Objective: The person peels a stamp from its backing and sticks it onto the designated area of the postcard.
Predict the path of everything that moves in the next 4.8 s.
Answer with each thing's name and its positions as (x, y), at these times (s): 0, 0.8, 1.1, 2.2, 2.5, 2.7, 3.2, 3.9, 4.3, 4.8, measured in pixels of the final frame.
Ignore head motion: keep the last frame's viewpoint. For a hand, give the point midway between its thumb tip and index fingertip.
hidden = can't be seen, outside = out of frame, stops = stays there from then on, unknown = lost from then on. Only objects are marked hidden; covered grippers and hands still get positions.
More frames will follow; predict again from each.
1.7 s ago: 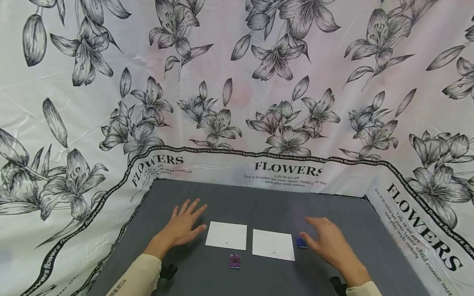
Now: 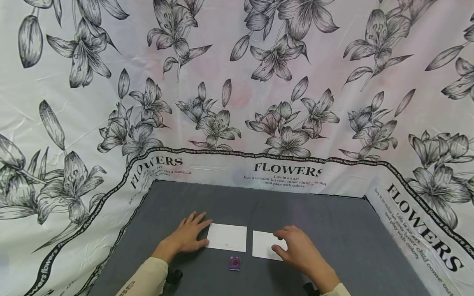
purple postage stamp: (235, 263) (235, 263) (235, 263) (235, 263) (235, 263) (234, 266) (235, 267) (232, 261) (230, 257) (230, 252)
right hand: (277, 241) (261, 248) (254, 253) (240, 262) (240, 263) (241, 263) (242, 261) (239, 254) (238, 250) (237, 245)

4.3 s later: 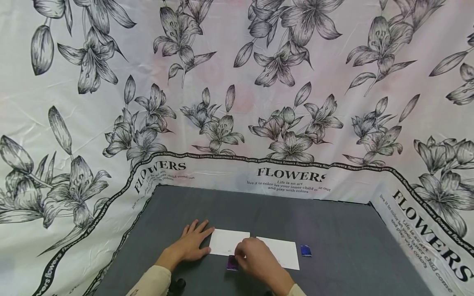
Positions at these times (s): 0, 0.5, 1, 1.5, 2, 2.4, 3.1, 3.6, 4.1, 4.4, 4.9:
purple postage stamp: (233, 263) (233, 258) (234, 253) (233, 251) stops
left hand: (217, 237) (217, 234) (230, 233) (236, 245) (233, 244) (235, 245) (235, 243) (236, 247) stops
right hand: (241, 256) (240, 250) (241, 246) (242, 244) (243, 246) (241, 249) stops

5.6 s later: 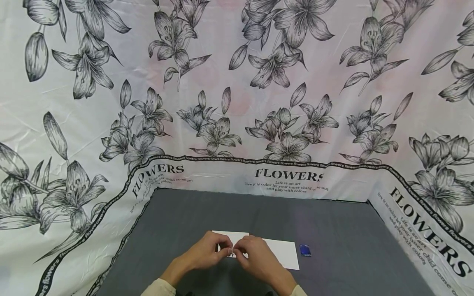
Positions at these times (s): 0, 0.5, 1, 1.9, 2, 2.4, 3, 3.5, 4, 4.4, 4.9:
white stamp backing paper: hidden (236, 248) (238, 247) (235, 256) (234, 257) (231, 265) (228, 275) (228, 280) (227, 285) stops
right hand: (239, 251) (242, 249) (245, 247) (244, 253) (244, 254) (241, 261) (238, 272) (237, 276) (236, 280) (237, 279) (242, 272)

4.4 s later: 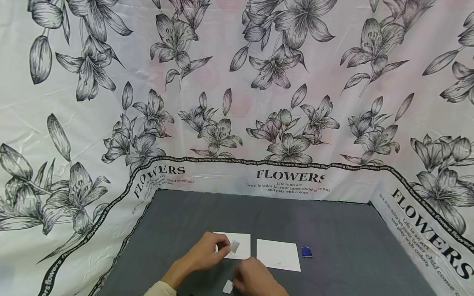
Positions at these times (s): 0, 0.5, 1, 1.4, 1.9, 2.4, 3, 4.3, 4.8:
purple postage stamp: (235, 247) (234, 246) (234, 245) (235, 246) (235, 247) (234, 250) (234, 250) (240, 243) (242, 237)
left hand: (232, 249) (233, 249) (233, 248) (235, 249) (236, 250) (236, 251) (236, 246) (241, 238) (243, 232)
right hand: (238, 280) (243, 273) (245, 259) (242, 252) (240, 251) (238, 251) (240, 250) (248, 239) (249, 234)

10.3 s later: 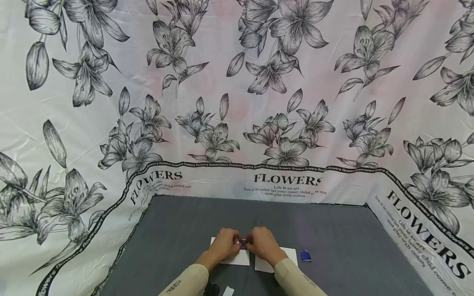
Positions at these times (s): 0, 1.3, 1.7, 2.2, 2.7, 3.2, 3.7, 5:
left hand: (244, 242) (243, 242) (241, 236) (250, 231) (259, 244) (261, 251) (262, 254) unknown
right hand: (250, 243) (252, 245) (256, 239) (270, 229) (282, 230) (291, 233) (301, 238) (313, 251)

